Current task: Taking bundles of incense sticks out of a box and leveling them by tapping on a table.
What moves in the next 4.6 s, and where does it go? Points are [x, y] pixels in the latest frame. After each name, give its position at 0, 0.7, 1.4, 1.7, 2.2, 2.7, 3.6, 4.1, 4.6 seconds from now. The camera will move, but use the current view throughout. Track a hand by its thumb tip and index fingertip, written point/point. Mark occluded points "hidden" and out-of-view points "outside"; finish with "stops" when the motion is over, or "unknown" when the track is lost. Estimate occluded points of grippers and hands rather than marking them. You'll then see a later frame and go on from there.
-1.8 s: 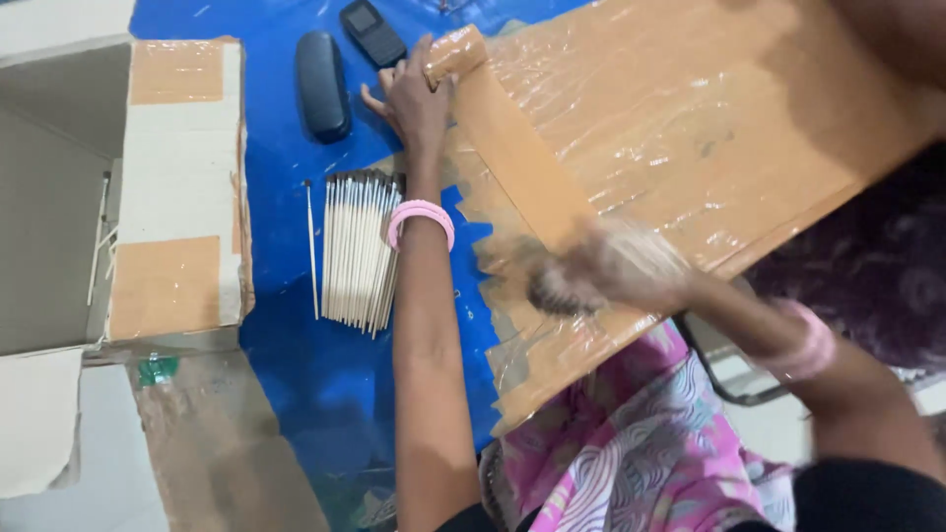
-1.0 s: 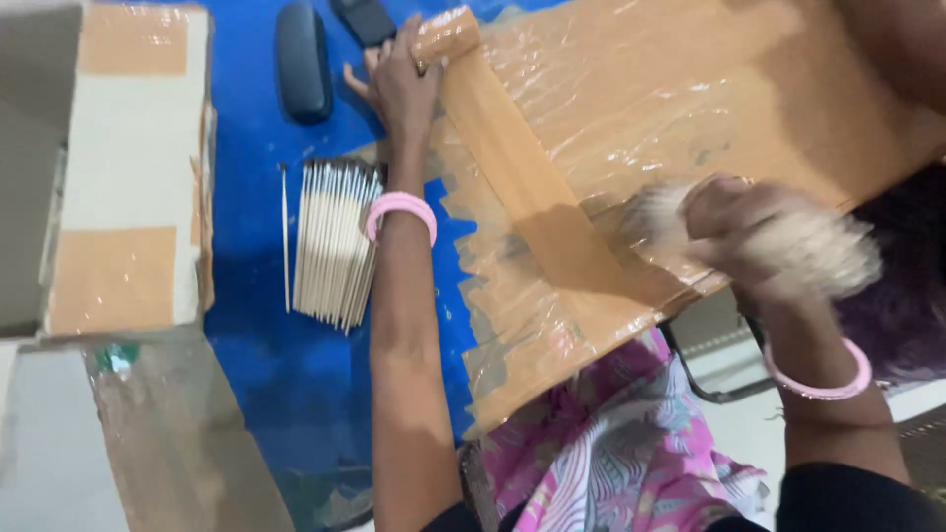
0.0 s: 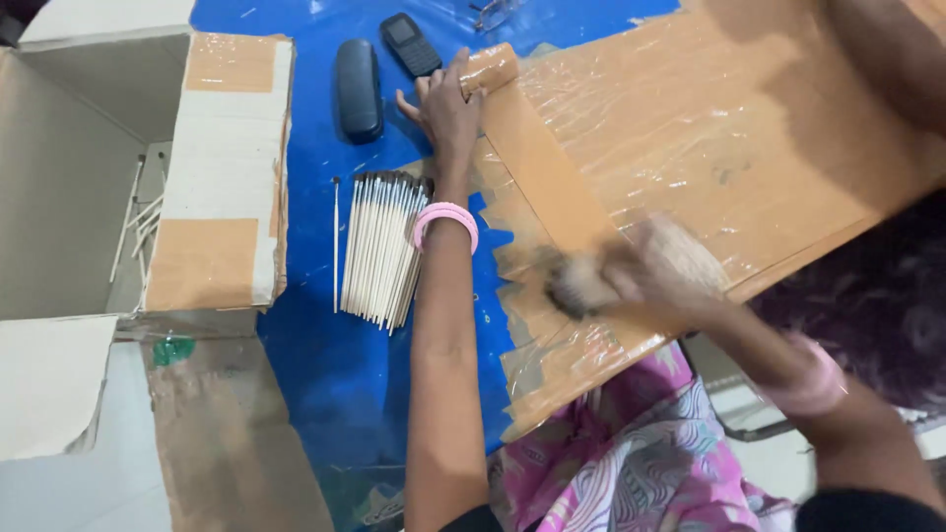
bundle of dark-tipped wooden sticks: [633, 272] [506, 77] [617, 188] [641, 308] [610, 285] [581, 291] [721, 120] [763, 66] [764, 52]
left hand: [483, 91]/[464, 49] [476, 82]/[462, 65] [478, 88]/[459, 48] [481, 99]/[463, 57] [480, 99]/[461, 58] [477, 93]/[459, 50] [483, 98]/[465, 53] [471, 102]/[451, 58] [372, 166]/[365, 161]
right hand: [610, 268]/[613, 263] [476, 42]/[480, 21] [622, 170]/[610, 168] [632, 303]/[619, 295] [601, 290]/[584, 270] [575, 319]/[561, 307] [661, 145]/[664, 114] [714, 48]/[744, 39] [740, 46]/[762, 32]

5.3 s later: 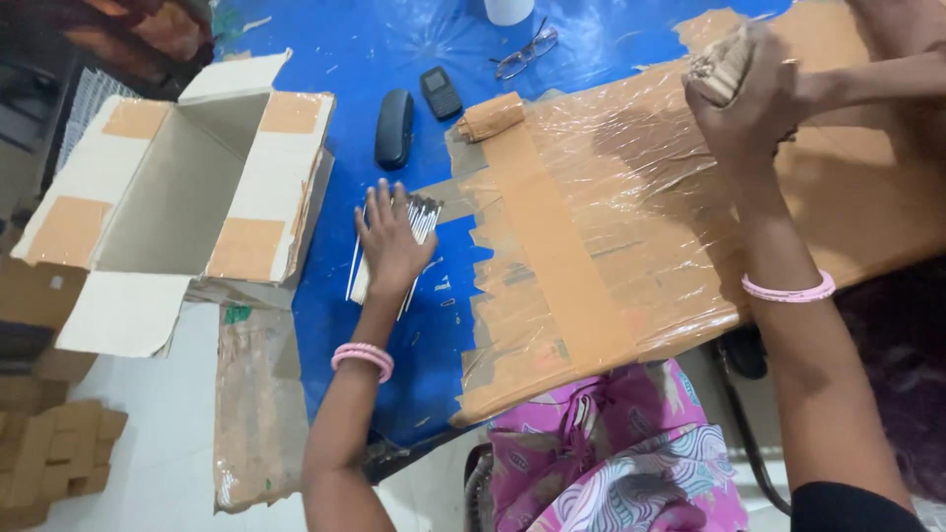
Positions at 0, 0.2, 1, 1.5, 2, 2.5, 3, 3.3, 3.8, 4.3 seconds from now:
bundle of dark-tipped wooden sticks: [730, 71] [735, 41] hidden hidden hidden hidden hidden hidden hidden hidden
bundle of dark-tipped wooden sticks: [396, 248] [393, 245] [344, 188] [559, 189] [597, 154] [536, 178] [507, 136] [651, 360] [501, 162] [612, 354]
left hand: [434, 232]/[396, 185] [414, 257]/[350, 213] [399, 201]/[374, 179] [535, 207]/[542, 222] [501, 130]/[495, 107] [511, 141]/[502, 103] [503, 125]/[497, 95] [510, 134]/[499, 101] [500, 125]/[489, 98] [497, 134]/[484, 102]
right hand: [697, 85]/[743, 45] [678, 91]/[757, 24] [575, 164]/[571, 158] [549, 194]/[534, 169] [573, 180]/[580, 156] [516, 162]/[530, 146] [503, 118]/[516, 110] [630, 385]/[650, 380] [484, 132]/[490, 110] [605, 375]/[610, 374]

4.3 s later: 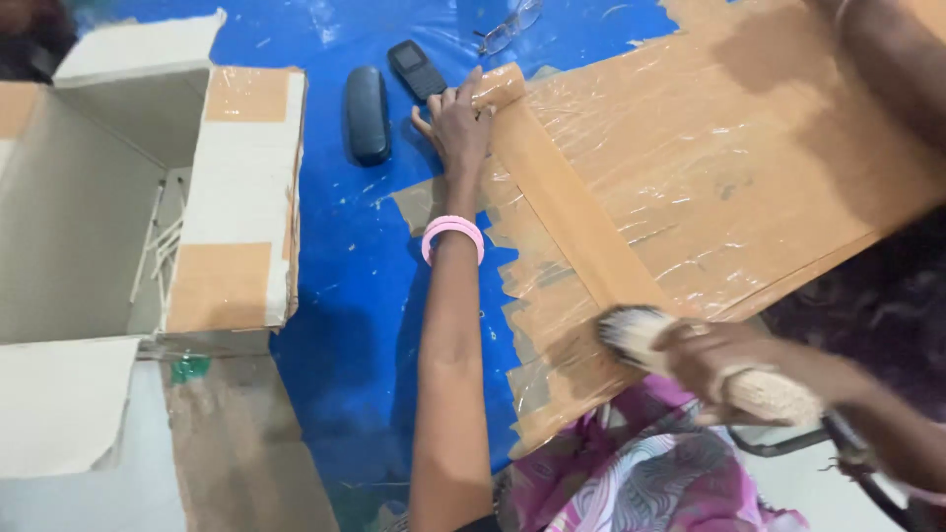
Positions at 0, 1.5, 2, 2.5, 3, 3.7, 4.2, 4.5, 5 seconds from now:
bundle of dark-tipped wooden sticks: [707, 364] [515, 133] [697, 359] [525, 138] [658, 311] [490, 74] [763, 340] [668, 168] [727, 245]
left hand: [488, 105]/[475, 64] [479, 98]/[465, 63] [478, 92]/[461, 49] [470, 86]/[452, 46] [481, 95]/[468, 55] [466, 93]/[454, 55] [478, 106]/[462, 65] [471, 107]/[452, 64] [463, 105]/[444, 64]
right hand: [715, 392]/[713, 388] [483, 90]/[492, 57] [694, 401]/[711, 381] [502, 106]/[508, 85] [634, 302]/[641, 291] [468, 66]/[472, 52] [722, 370]/[703, 346] [619, 204]/[624, 177] [683, 255]/[694, 252]

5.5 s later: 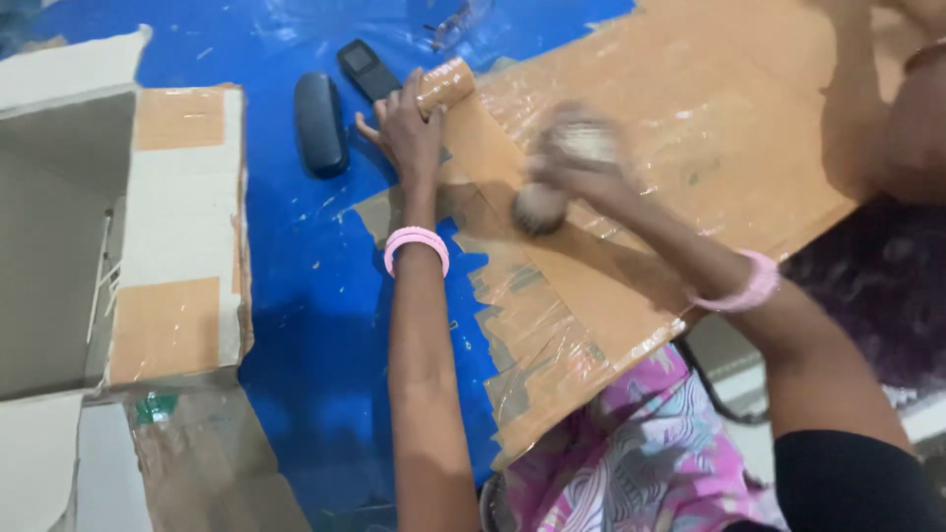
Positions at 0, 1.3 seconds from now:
bundle of dark-tipped wooden sticks: [565, 174] [629, 100]
right hand: [540, 174]/[540, 164] [530, 140]/[540, 91]

